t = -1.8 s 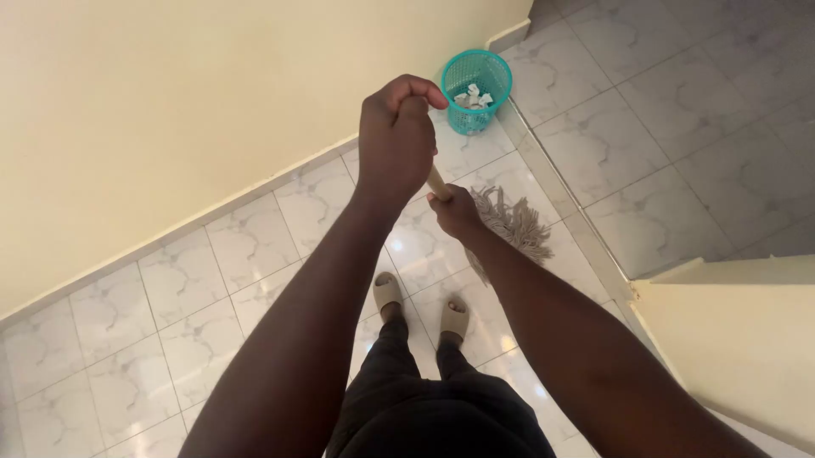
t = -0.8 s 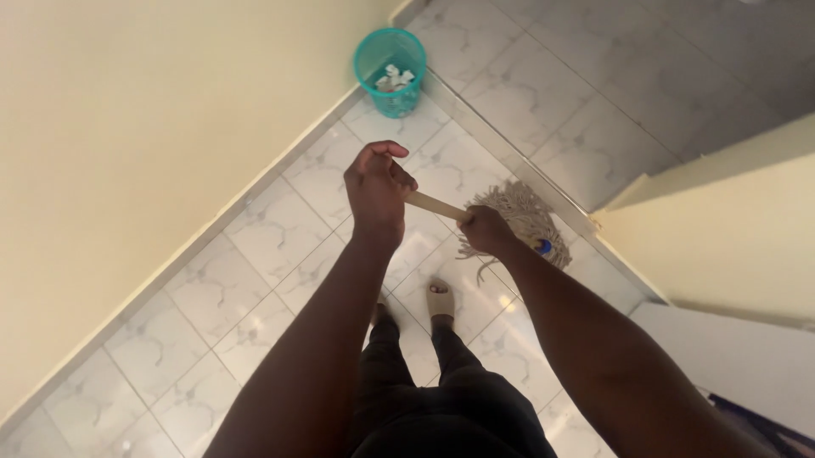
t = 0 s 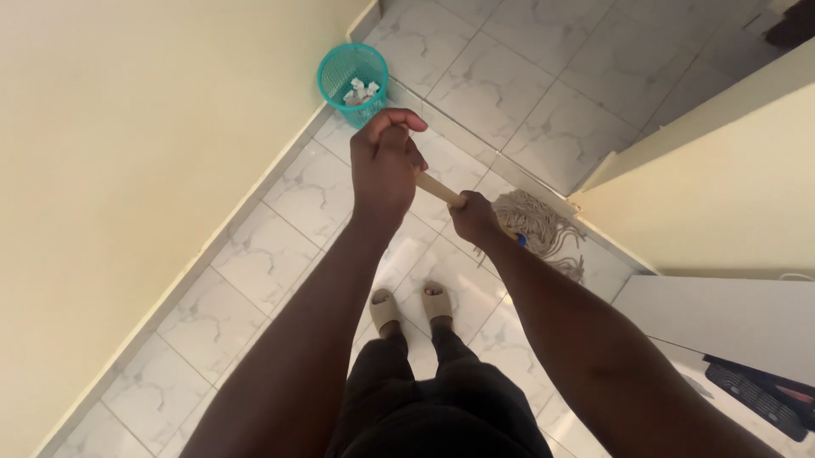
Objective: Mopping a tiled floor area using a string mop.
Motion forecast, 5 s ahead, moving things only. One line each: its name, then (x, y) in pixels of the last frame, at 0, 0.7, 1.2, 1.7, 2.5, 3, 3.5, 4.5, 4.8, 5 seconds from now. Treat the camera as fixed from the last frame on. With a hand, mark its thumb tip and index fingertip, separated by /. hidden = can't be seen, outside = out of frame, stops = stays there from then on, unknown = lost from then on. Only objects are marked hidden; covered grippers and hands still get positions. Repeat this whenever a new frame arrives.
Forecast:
string mop with wooden handle: (530, 229) (474, 259) (496, 255) (559, 259) (636, 273) (627, 298) (658, 296) (588, 259) (567, 270) (574, 280)
left hand: (397, 129)/(420, 130) (325, 142)/(345, 145) (348, 158)/(366, 158) (442, 147)/(463, 153) (554, 191)/(574, 195) (557, 156)/(577, 163) (620, 162)/(642, 171) (494, 117)/(521, 123) (451, 125)/(474, 129) (443, 143)/(464, 143)
right hand: (448, 203)/(456, 209) (400, 231)/(407, 238) (432, 221)/(437, 225) (487, 227)/(489, 239) (562, 244)/(562, 244) (537, 248)/(535, 256) (577, 233)/(576, 240) (489, 199)/(491, 204) (467, 216)/(470, 222) (473, 230)/(477, 234)

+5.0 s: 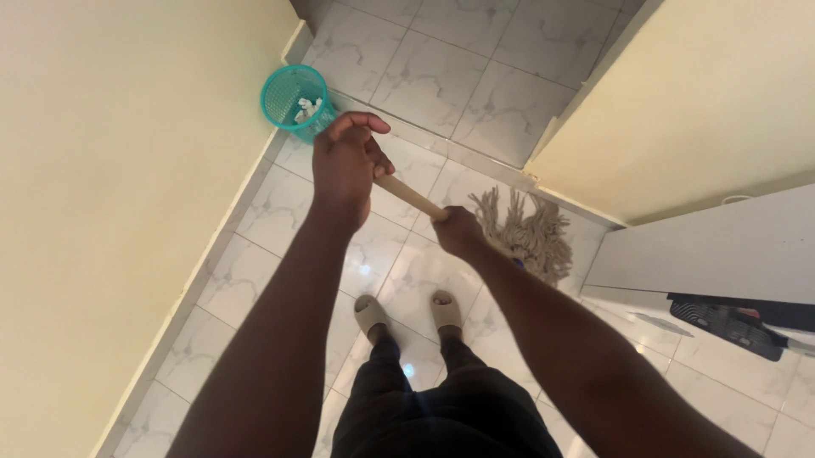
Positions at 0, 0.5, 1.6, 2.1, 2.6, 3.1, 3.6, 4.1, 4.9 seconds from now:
string mop with wooden handle: (527, 243) (579, 243) (525, 259) (532, 287) (460, 311) (458, 343) (437, 328) (513, 326) (452, 326)
left hand: (363, 134)/(382, 130) (452, 184)/(469, 184) (364, 137)/(387, 137) (372, 188)/(393, 189) (280, 225)/(303, 225) (298, 272)/(320, 276) (271, 247)/(298, 247) (389, 269)/(406, 275) (251, 251)/(277, 250)
right hand: (431, 218)/(437, 222) (506, 231)/(509, 235) (426, 229)/(427, 232) (439, 255)/(444, 260) (379, 265)/(387, 268) (395, 299)/(401, 301) (368, 279)/(374, 280) (456, 301)/(461, 298) (370, 274)/(377, 278)

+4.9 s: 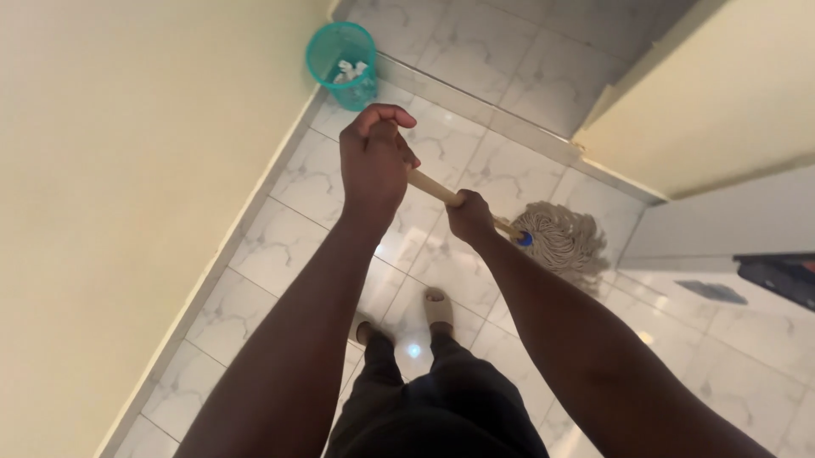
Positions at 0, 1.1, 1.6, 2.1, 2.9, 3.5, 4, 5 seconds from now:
string mop with wooden handle: (548, 239) (470, 219) (489, 222) (373, 190) (362, 204) (390, 231) (290, 251) (424, 243)
left hand: (385, 126)/(410, 127) (296, 152)/(318, 149) (318, 138)/(340, 135) (195, 162)/(225, 154) (153, 233)/(175, 220) (159, 220)/(186, 210) (29, 301)/(60, 281) (236, 240)/(254, 232)
right hand: (447, 199)/(452, 206) (398, 220)/(407, 223) (407, 209)/(413, 213) (317, 196)/(322, 200) (320, 238)/(327, 238) (323, 234)/(332, 234) (237, 271)/(245, 272) (363, 260)/(371, 262)

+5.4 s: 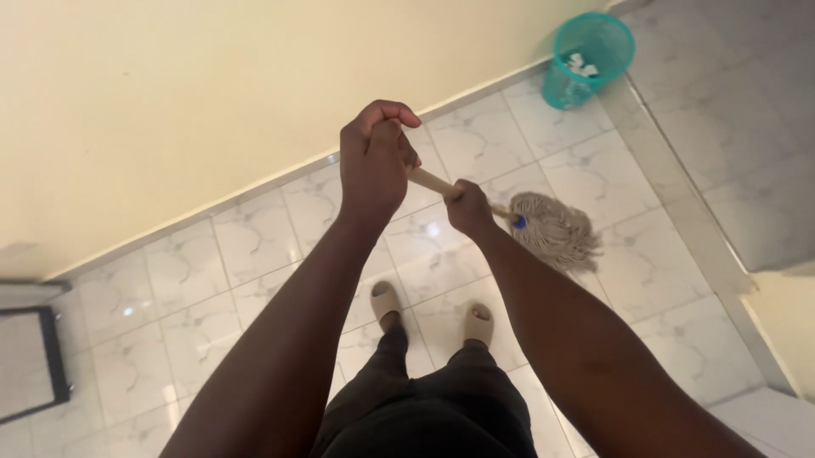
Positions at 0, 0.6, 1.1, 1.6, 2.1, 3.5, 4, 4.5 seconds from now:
string mop with wooden handle: (544, 228) (466, 199) (509, 221) (477, 191) (495, 211) (449, 209) (423, 205) (449, 211)
left hand: (386, 126)/(414, 126) (292, 132)/(316, 123) (344, 150)/(364, 146) (360, 124)/(392, 125) (329, 134)/(349, 128) (294, 126)/(327, 128) (237, 112)/(265, 109) (292, 116)/(317, 117)
right hand: (447, 190)/(454, 198) (384, 201)/(393, 207) (431, 214)/(434, 218) (411, 182)/(412, 188) (413, 209)/(419, 212) (378, 192)/(382, 199) (350, 202)/(356, 206) (383, 204)/(390, 207)

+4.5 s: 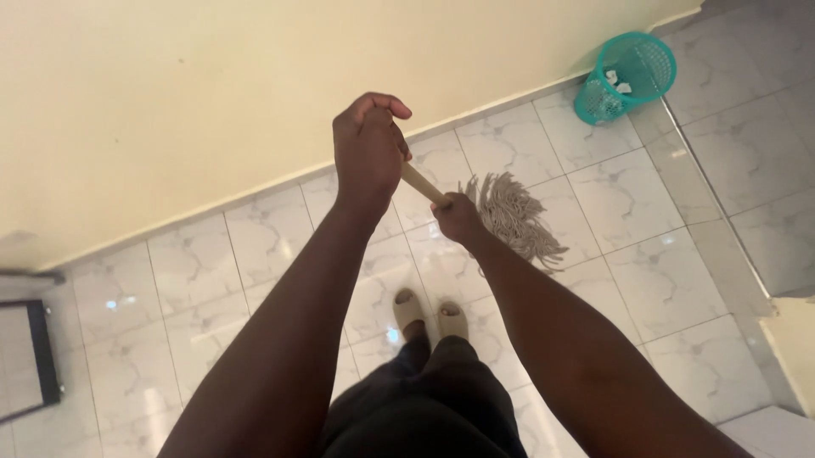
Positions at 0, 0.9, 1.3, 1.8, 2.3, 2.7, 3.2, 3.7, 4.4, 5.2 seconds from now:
string mop with wooden handle: (511, 221) (451, 213) (505, 225) (533, 231) (433, 225) (465, 240) (508, 254) (414, 251) (485, 244) (577, 264)
left hand: (380, 114)/(405, 117) (262, 174)/(283, 164) (334, 182)/(349, 177) (378, 158)/(402, 155) (276, 192)/(303, 184) (281, 225)/(299, 215) (339, 204)/(362, 201) (214, 252)/(249, 238) (308, 243)/(324, 230) (424, 201)/(447, 201)
right hand: (432, 205)/(438, 208) (358, 229)/(371, 233) (423, 235)/(428, 235) (434, 221)/(442, 224) (353, 233)/(362, 236) (390, 255)/(396, 255) (417, 245)/(424, 250) (330, 254)/(337, 257) (406, 256)/(414, 254) (467, 239)/(474, 244)

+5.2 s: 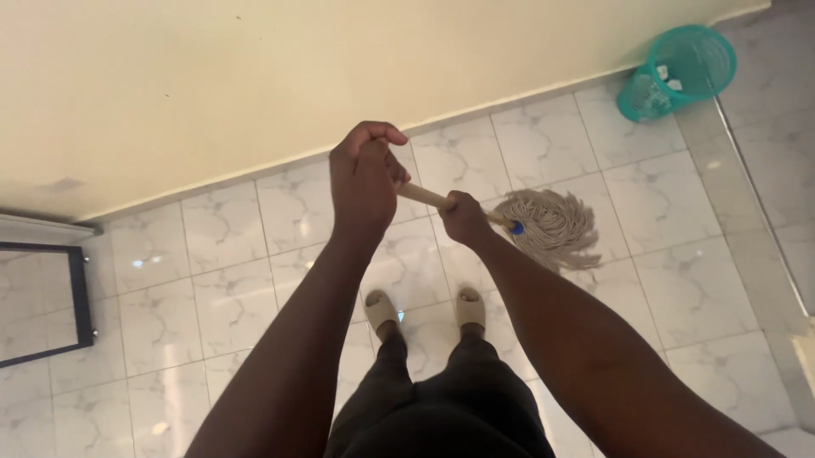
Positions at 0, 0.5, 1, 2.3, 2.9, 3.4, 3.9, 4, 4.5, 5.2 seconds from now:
string mop with wooden handle: (540, 225) (530, 216) (629, 257) (554, 267) (652, 343) (698, 388) (625, 311) (626, 313) (717, 379) (742, 452)
left hand: (376, 142)/(400, 144) (334, 156)/(352, 146) (503, 189)/(523, 188) (389, 177)/(411, 179) (517, 264)/(539, 269) (581, 293)/(610, 299) (501, 258)/(531, 259) (490, 247)/(519, 248) (584, 297)/(603, 301) (635, 338)/(663, 350)
right hand: (441, 203)/(449, 209) (420, 213)/(429, 217) (534, 250)/(535, 252) (452, 235)/(458, 238) (541, 300)/(547, 307) (559, 304)/(565, 313) (501, 260)/(509, 261) (499, 261)/(504, 263) (577, 320)/(585, 324) (590, 334)/(592, 339)

